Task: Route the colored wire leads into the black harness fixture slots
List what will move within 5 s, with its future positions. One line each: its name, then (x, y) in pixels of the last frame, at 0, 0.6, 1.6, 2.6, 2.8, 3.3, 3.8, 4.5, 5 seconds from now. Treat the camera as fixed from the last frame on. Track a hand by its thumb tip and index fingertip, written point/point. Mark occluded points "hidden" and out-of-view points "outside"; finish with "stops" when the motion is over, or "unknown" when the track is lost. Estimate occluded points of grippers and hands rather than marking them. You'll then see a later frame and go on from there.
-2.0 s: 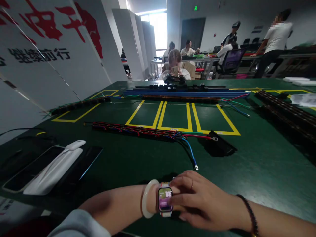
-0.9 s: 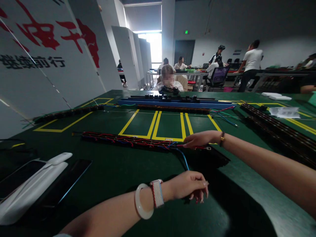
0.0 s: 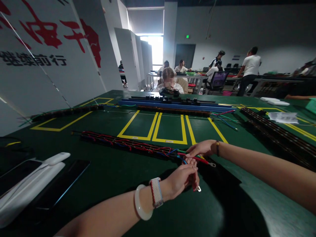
black harness strip with red and blue wiring: (139, 147) (136, 145) (136, 140) (138, 140) (137, 141) (135, 141) (137, 140) (135, 140) (131, 140)
left hand: (197, 168)/(197, 179) (189, 157)/(204, 172) (185, 145)/(190, 148) unknown

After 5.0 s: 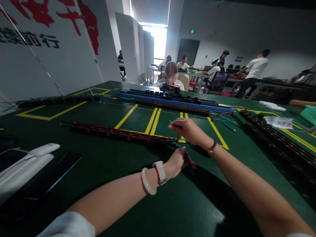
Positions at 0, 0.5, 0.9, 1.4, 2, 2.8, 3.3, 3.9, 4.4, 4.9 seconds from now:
left hand: (185, 147)/(188, 153) (187, 148)/(189, 152) (187, 149)/(189, 151) (184, 148)/(185, 156) (185, 154)/(178, 161) (187, 154)/(189, 162) (186, 154)/(188, 161) (185, 155)/(189, 160) (185, 154)/(188, 158) (186, 154)/(189, 154)
right hand: (169, 128)/(172, 131) (159, 133)/(159, 133) (192, 143)/(190, 146) (187, 146)/(182, 138) (186, 146)/(181, 138) (198, 134)/(186, 143) (191, 151)/(185, 140) (183, 147)/(180, 140) (180, 146)/(190, 149) (186, 151)/(189, 152)

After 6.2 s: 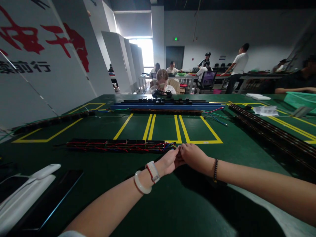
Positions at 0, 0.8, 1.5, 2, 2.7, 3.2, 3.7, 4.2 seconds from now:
right hand: (183, 153)/(180, 151) (192, 163)/(194, 156) (192, 158)/(196, 160) (193, 148)/(196, 149) (185, 135)/(185, 135) (193, 156)/(183, 152) (193, 151)/(187, 147) (160, 135)/(162, 137)

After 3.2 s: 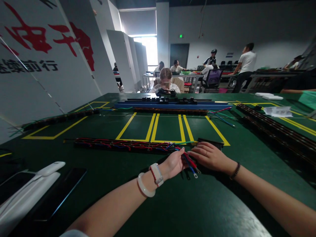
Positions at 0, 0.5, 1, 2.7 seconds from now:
left hand: (184, 148)/(188, 153) (182, 150)/(187, 154) (185, 153)/(189, 156) (183, 158)/(179, 162)
right hand: (198, 159)/(187, 154) (198, 153)/(192, 149) (164, 136)/(165, 138) (189, 141)/(186, 144)

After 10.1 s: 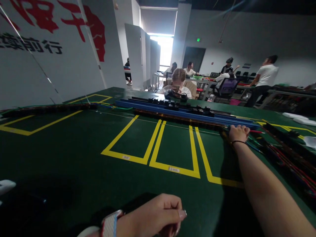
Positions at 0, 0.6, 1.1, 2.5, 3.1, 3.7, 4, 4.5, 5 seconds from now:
black harness strip with colored wire leads: (185, 122) (170, 117) hidden (140, 157) (140, 160) (118, 165) (116, 165) (118, 167) (118, 168)
left hand: (187, 214)/(181, 226) (186, 213)/(180, 226) (186, 215)/(181, 227) (179, 204)/(175, 208) (159, 181)/(159, 160) (146, 181)/(148, 168) (144, 180)/(145, 168) (213, 228)/outside (215, 214)/outside
right hand: (233, 130)/(232, 130) (225, 127)/(228, 126) unknown

